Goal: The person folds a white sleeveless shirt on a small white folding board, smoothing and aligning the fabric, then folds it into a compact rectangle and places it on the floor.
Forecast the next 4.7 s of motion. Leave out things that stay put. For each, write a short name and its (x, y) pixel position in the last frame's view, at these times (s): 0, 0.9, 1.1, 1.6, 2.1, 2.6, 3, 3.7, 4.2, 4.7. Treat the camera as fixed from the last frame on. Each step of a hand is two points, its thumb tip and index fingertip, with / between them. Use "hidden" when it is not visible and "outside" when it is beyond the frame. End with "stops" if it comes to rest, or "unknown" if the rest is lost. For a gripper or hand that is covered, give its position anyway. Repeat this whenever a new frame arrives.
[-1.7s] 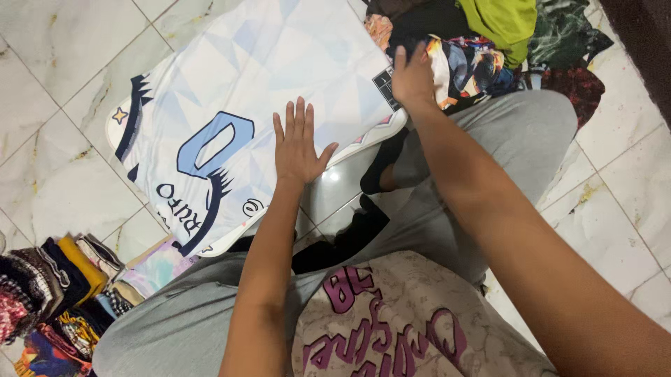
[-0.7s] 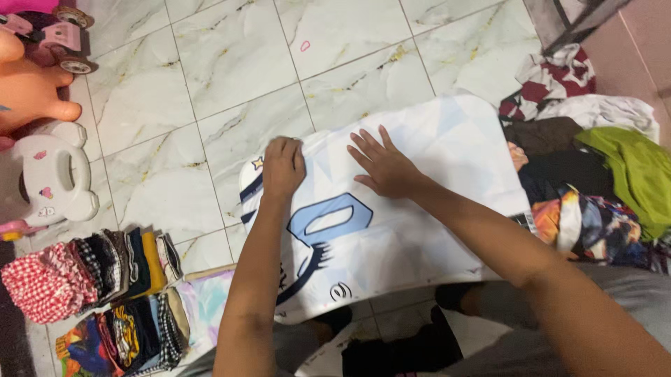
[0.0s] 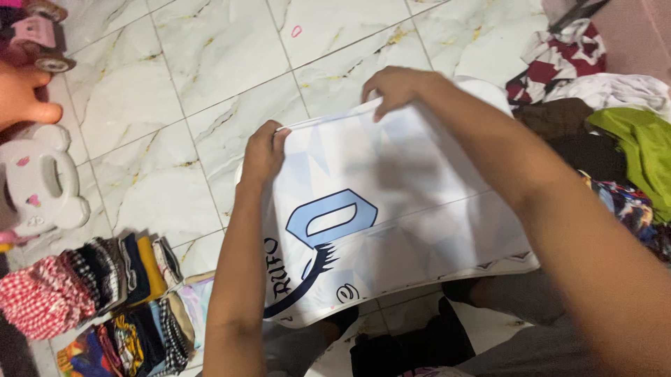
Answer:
white sleeveless jersey with navy trim: (388, 199) (390, 190) (399, 199) (393, 198) (394, 196) (395, 195) (391, 202) (399, 188) (392, 194) (398, 195)
left hand: (286, 130)/(281, 132) (279, 142)/(273, 140) (285, 173)/(281, 166) (315, 228)/(327, 217) (317, 228)/(325, 220) (329, 227)/(328, 220) (360, 195)/(352, 166) (431, 193)/(402, 141) (528, 163)/(509, 114) (528, 165)/(509, 116)
right hand: (380, 122)/(369, 103) (525, 66)/(523, 53) (548, 97)/(544, 84) (544, 155)/(537, 150) (549, 158)/(538, 156) (558, 162)/(542, 156) (432, 187)/(425, 158) (555, 99)/(543, 100) (529, 111)/(519, 107) (541, 124)/(525, 109)

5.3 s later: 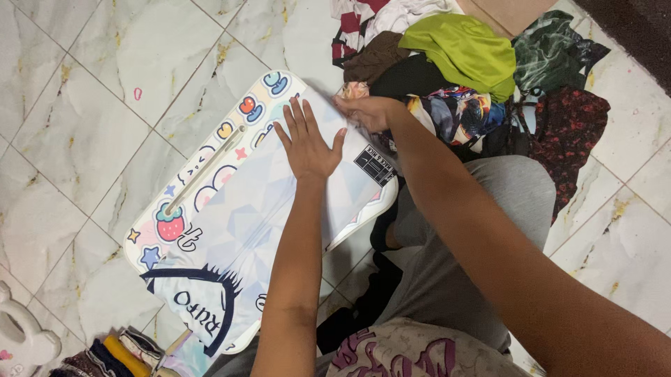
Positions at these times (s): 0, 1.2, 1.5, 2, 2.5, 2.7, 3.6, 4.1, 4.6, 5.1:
white sleeveless jersey with navy trim: (273, 209) (276, 189) (264, 206) (281, 191) (268, 203) (260, 203) (267, 186) (260, 194) (266, 193) (259, 194)
left hand: (344, 130)/(301, 101) (269, 137)/(246, 115) (112, 272)/(99, 261) (174, 266)/(157, 250) (154, 273)/(143, 274) (138, 285)/(127, 280) (160, 251)/(166, 249) (114, 269)/(117, 277) (185, 222)/(172, 226) (210, 233)/(181, 211)
right hand: (340, 101)/(334, 108) (370, 109)/(355, 110) (337, 75)/(331, 67) (198, 266)/(188, 253) (214, 261)/(196, 259) (215, 261)/(197, 260) (195, 252)/(173, 230) (198, 253)/(181, 230) (220, 225)/(201, 201) (216, 223)/(202, 187)

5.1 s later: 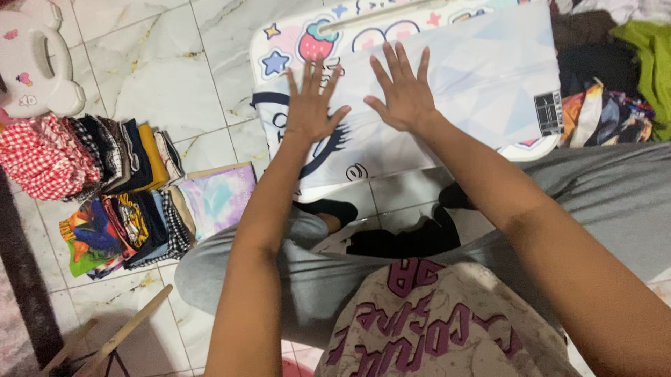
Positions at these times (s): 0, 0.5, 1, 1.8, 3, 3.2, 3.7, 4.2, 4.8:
white sleeveless jersey with navy trim: (409, 103) (387, 107) (405, 106) (418, 107) (413, 116) (389, 116) (391, 113) (385, 112) (380, 107)
left hand: (347, 107)/(336, 67) (370, 119)/(363, 79) (464, 107)/(456, 63) (535, 89)/(541, 81) (549, 70)/(564, 36) (476, 77)/(503, 58) (349, 122)/(373, 107) (395, 149)/(354, 129) (383, 155)/(347, 138)
right hand: (364, 100)/(373, 58) (407, 93)/(410, 56) (560, 49)/(534, 60) (558, 81)/(543, 50) (586, 73)/(601, 6) (502, 75)/(521, 9) (370, 124)/(379, 80) (360, 139)/(375, 83) (372, 59)/(361, 45)

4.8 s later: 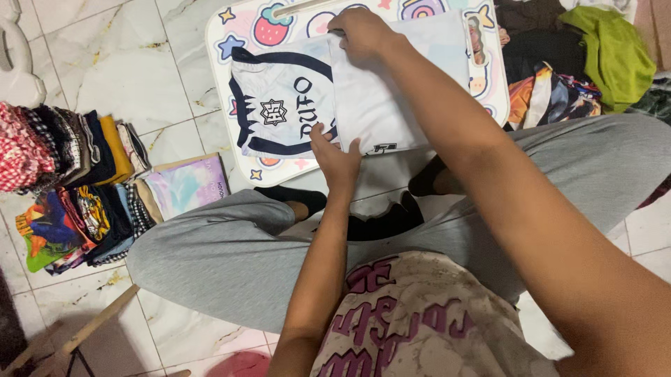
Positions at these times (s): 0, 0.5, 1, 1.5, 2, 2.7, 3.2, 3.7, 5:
white sleeveless jersey with navy trim: (354, 92) (356, 88) (367, 92) (367, 91) (368, 94) (367, 94) (368, 84) (370, 83) (363, 99)
left hand: (358, 140)/(321, 123) (349, 140)/(326, 117) (250, 68)/(232, 31) (238, 85)/(247, 81) (260, 141)/(253, 140) (259, 132)/(247, 136) (239, 92)/(248, 74) (251, 79)/(245, 78) (352, 101)/(340, 67)
right hand: (344, 43)/(333, 28) (345, 36)/(340, 28) (298, 88)/(287, 59) (296, 95)/(291, 59) (379, 58)/(392, 28) (386, 55)/(403, 16) (286, 94)/(277, 61) (289, 101)/(279, 76) (363, 63)/(363, 35)

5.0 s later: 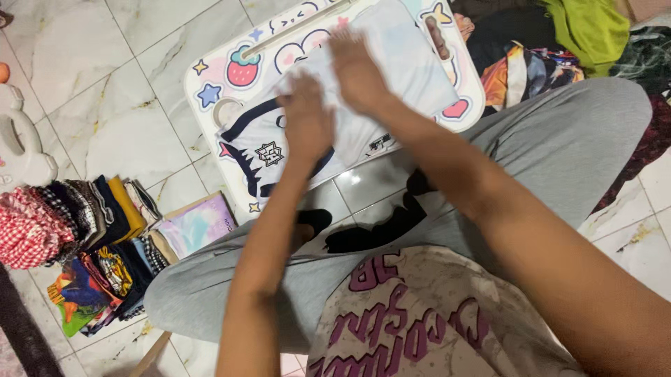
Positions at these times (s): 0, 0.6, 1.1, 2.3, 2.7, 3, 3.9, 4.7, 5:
white sleeveless jersey with navy trim: (341, 105) (340, 103) (344, 98) (424, 75) (396, 75) (376, 80) (359, 71) (344, 69) (340, 70)
left hand: (330, 109)/(312, 79) (367, 110)/(334, 80) (373, 95)/(341, 68) (431, 59)/(434, 35) (328, 101)/(342, 94) (332, 117)/(335, 107) (325, 134)/(314, 126) (334, 139)/(311, 137) (299, 92)/(288, 103)
right hand: (334, 71)/(329, 44) (354, 50)/(360, 14) (415, 67)/(435, 7) (489, 54)/outside (392, 82)/outside (330, 107)/(326, 43) (415, 110)/(405, 100) (402, 109)/(408, 104) (381, 65)/(378, 54)

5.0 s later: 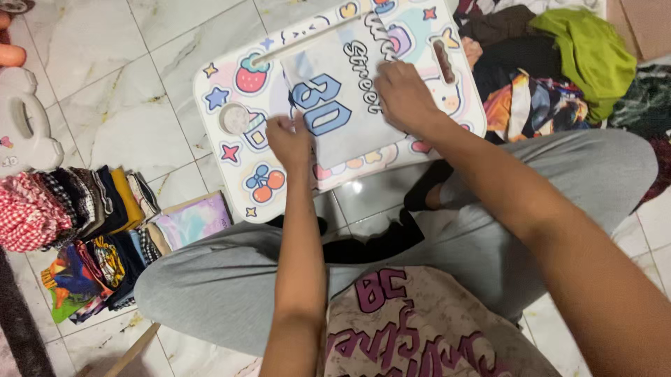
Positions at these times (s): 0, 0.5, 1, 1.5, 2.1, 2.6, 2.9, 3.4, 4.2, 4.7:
left hand: (300, 114)/(289, 123) (290, 77)/(287, 88) (341, 78)/(316, 48) (327, 79)/(300, 54) (350, 139)/(320, 111) (316, 149)/(274, 129) (353, 138)/(325, 109) (347, 95)/(317, 69) (359, 110)/(324, 76) (357, 111)/(322, 79)
right hand: (381, 95)/(379, 84) (344, 73)/(358, 32) (359, 41)/(372, 13) (361, 49)/(364, 19) (366, 128)/(364, 95) (383, 108)/(389, 74) (364, 128)/(363, 93) (362, 116)/(371, 77) (401, 112)/(384, 66) (392, 109)/(372, 57)

